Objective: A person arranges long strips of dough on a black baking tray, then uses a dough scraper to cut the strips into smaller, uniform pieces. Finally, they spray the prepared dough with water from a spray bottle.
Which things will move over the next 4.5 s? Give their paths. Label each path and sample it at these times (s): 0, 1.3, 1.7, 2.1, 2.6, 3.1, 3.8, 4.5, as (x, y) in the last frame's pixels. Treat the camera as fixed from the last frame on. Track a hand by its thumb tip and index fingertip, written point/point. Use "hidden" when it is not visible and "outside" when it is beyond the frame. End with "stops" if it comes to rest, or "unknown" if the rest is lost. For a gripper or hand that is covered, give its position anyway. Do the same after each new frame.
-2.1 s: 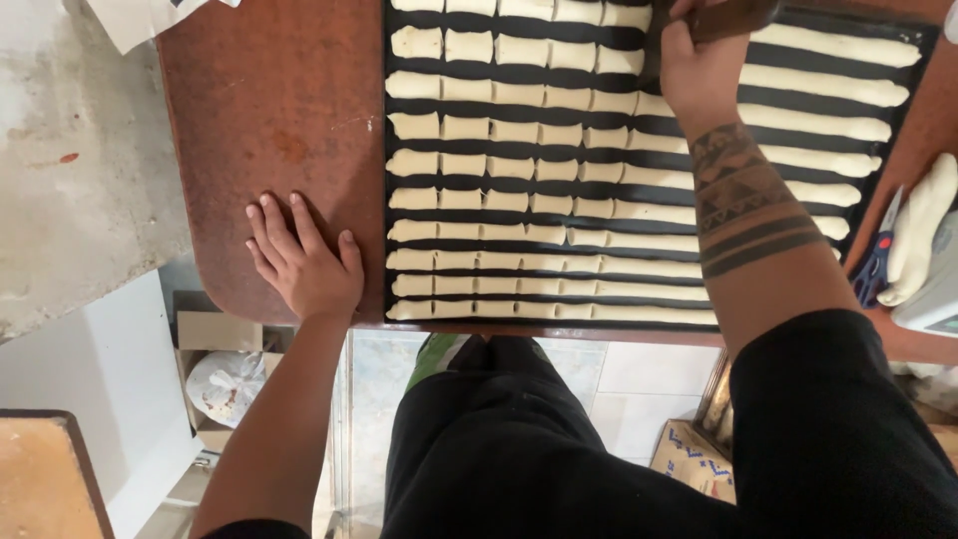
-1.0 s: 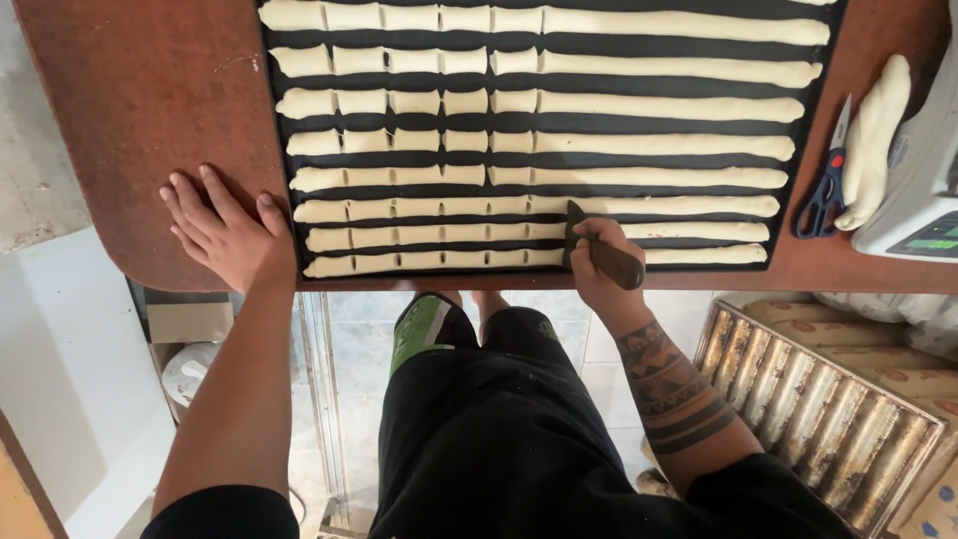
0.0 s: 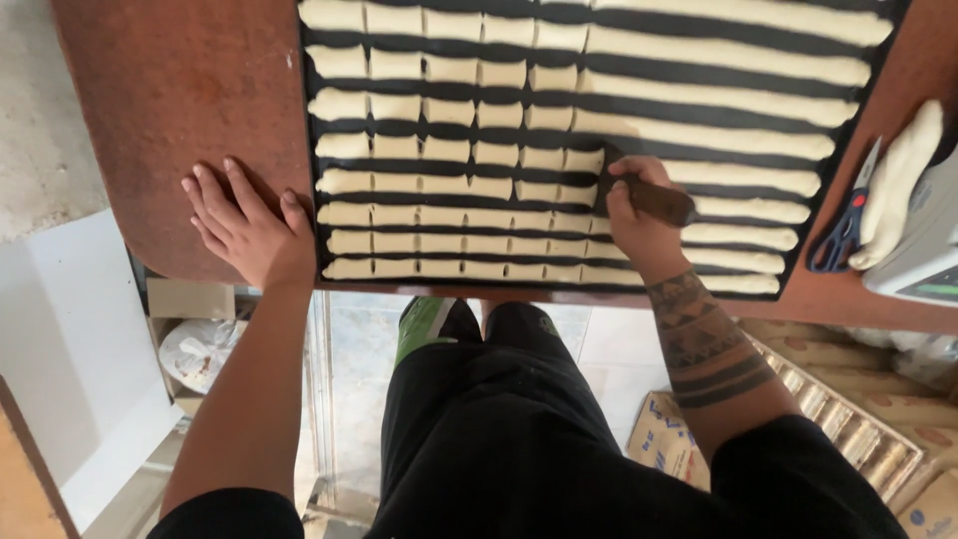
dough scraper with wooden handle: (635, 193) (684, 11) outside outside (695, 270) (659, 275) (690, 199) (712, 131)
right hand: (625, 189)/(618, 172) (667, 16)/(665, 5) outside outside (681, 256)/(684, 250) (647, 265)/(647, 261) (676, 189)/(677, 184) (699, 120)/(698, 113)

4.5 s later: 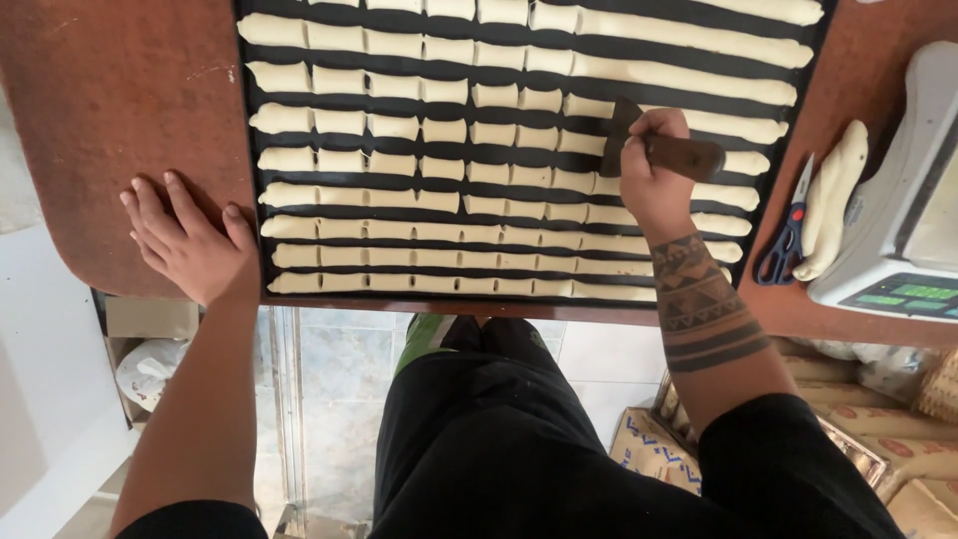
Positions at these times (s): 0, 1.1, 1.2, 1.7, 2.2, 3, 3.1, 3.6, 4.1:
dough scraper with wooden handle: (650, 148) (708, 11) outside outside (695, 260) (634, 280) (659, 276) (651, 210) (684, 149)
left hand: (225, 204)/(166, 175) (223, 197)/(166, 168) (222, 196)/(164, 167) (223, 194)/(164, 166) (247, 213)/(220, 173) (262, 211)/(221, 177) stops
right hand: (637, 138)/(635, 131) (681, 17)/(679, 1) outside outside (690, 250)/(685, 242) (622, 276)/(623, 272) (641, 265)/(641, 261) (642, 204)/(641, 203) (669, 142)/(670, 138)

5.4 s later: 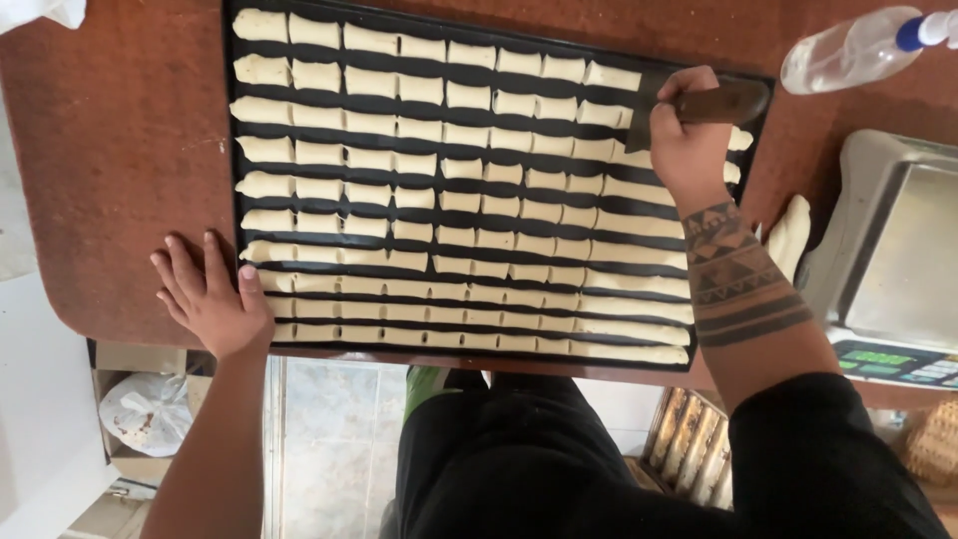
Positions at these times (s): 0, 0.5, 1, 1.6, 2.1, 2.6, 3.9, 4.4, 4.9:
dough scraper with wooden handle: (683, 108) (675, 66) (681, 337) (623, 340) (651, 285) (689, 240) (728, 115) (738, 96) (688, 351)
right hand: (668, 102)/(666, 96) (660, 81)/(658, 72) (665, 323)/(665, 320) (613, 334)/(614, 331) (641, 275)/(640, 274) (674, 232)/(673, 230) (713, 113)/(714, 105) (721, 103)/(724, 90) (675, 339)/(678, 335)

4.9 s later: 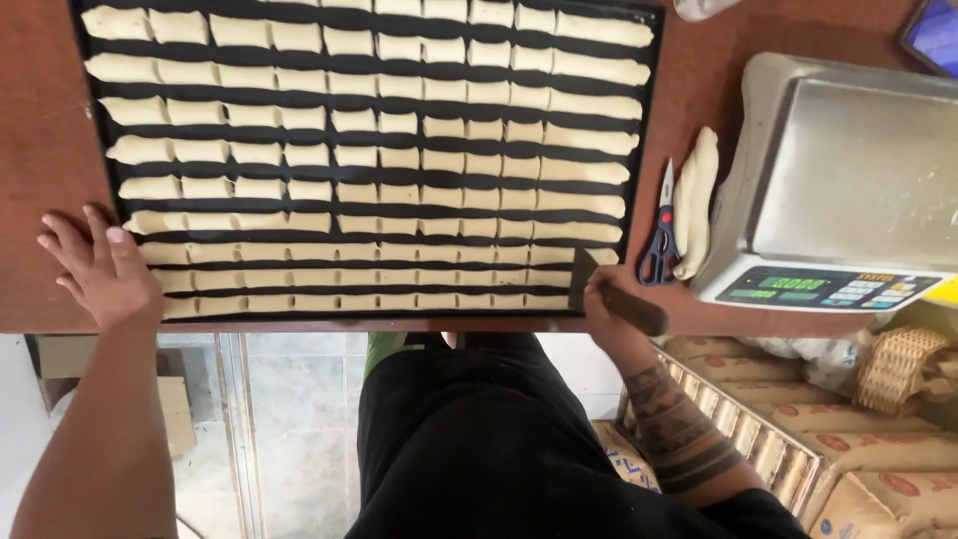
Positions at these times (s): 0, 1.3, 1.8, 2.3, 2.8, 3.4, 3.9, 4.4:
dough scraper with wooden handle: (606, 295) (594, 237) (621, 189) (637, 136) (619, 88) (632, 42) (719, 187) (630, 305)
left hand: (117, 229)/(87, 207) (137, 228)/(84, 209) stops
right hand: (593, 285)/(595, 280) (585, 226)/(583, 225) (607, 175)/(606, 172) (621, 130)/(617, 120) (611, 89)/(607, 81) (618, 44)/(614, 31) (697, 164)/(707, 135) (618, 291)/(618, 269)

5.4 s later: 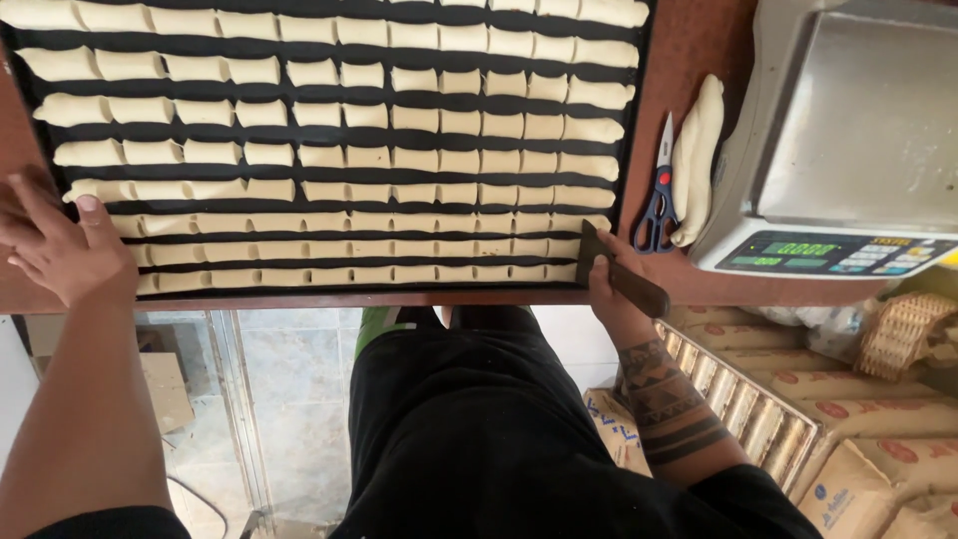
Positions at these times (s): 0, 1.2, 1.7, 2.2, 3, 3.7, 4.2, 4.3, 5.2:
dough scraper with wooden handle: (612, 271) (621, 203) (647, 139) (674, 100) (694, 6) outside (739, 79) (669, 215) (541, 346)
left hand: (87, 201)/(18, 183) (88, 200)/(26, 179) (89, 198)/(27, 181) (85, 189)/(23, 174) (95, 198)/(30, 181) (94, 198)/(27, 180) (75, 198)/(14, 179) (108, 202)/(45, 181) (140, 314)/(114, 276)
right hand: (602, 258)/(602, 234) (613, 186)/(612, 161) (635, 125)/(632, 98) (652, 80)/(651, 53) outside outside (718, 56)/(739, 24) (651, 194)/(673, 170) (521, 329)/(530, 311)

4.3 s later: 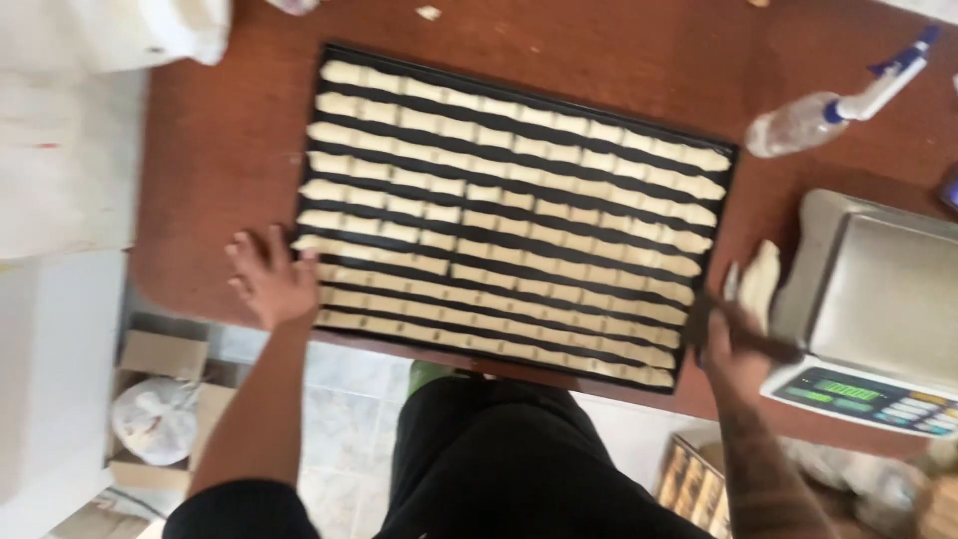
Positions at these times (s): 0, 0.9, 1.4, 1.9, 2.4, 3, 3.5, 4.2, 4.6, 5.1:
dough scraper with wooden handle: (733, 335) (620, 427) (613, 431) (615, 434) (620, 437) (624, 454) (636, 464) (716, 446) (742, 452) (752, 460)
left hand: (309, 252)/(272, 231) (312, 338)/(307, 306) (325, 339)/(326, 306) (344, 334)/(337, 302) (399, 341)/(395, 304) (463, 364)/(472, 317) (477, 356)/(479, 322) (543, 367)/(544, 335) (582, 379)/(582, 350) (619, 381)/(606, 356)
right hand: (720, 317)/(737, 302) (605, 408)/(611, 396) (598, 414)/(605, 399) (600, 417)/(606, 403) (606, 420)/(613, 406) (612, 434)/(620, 421) (626, 444)/(632, 431) (705, 425)/(708, 414) (729, 431)/(732, 418) (742, 440)/(744, 426)

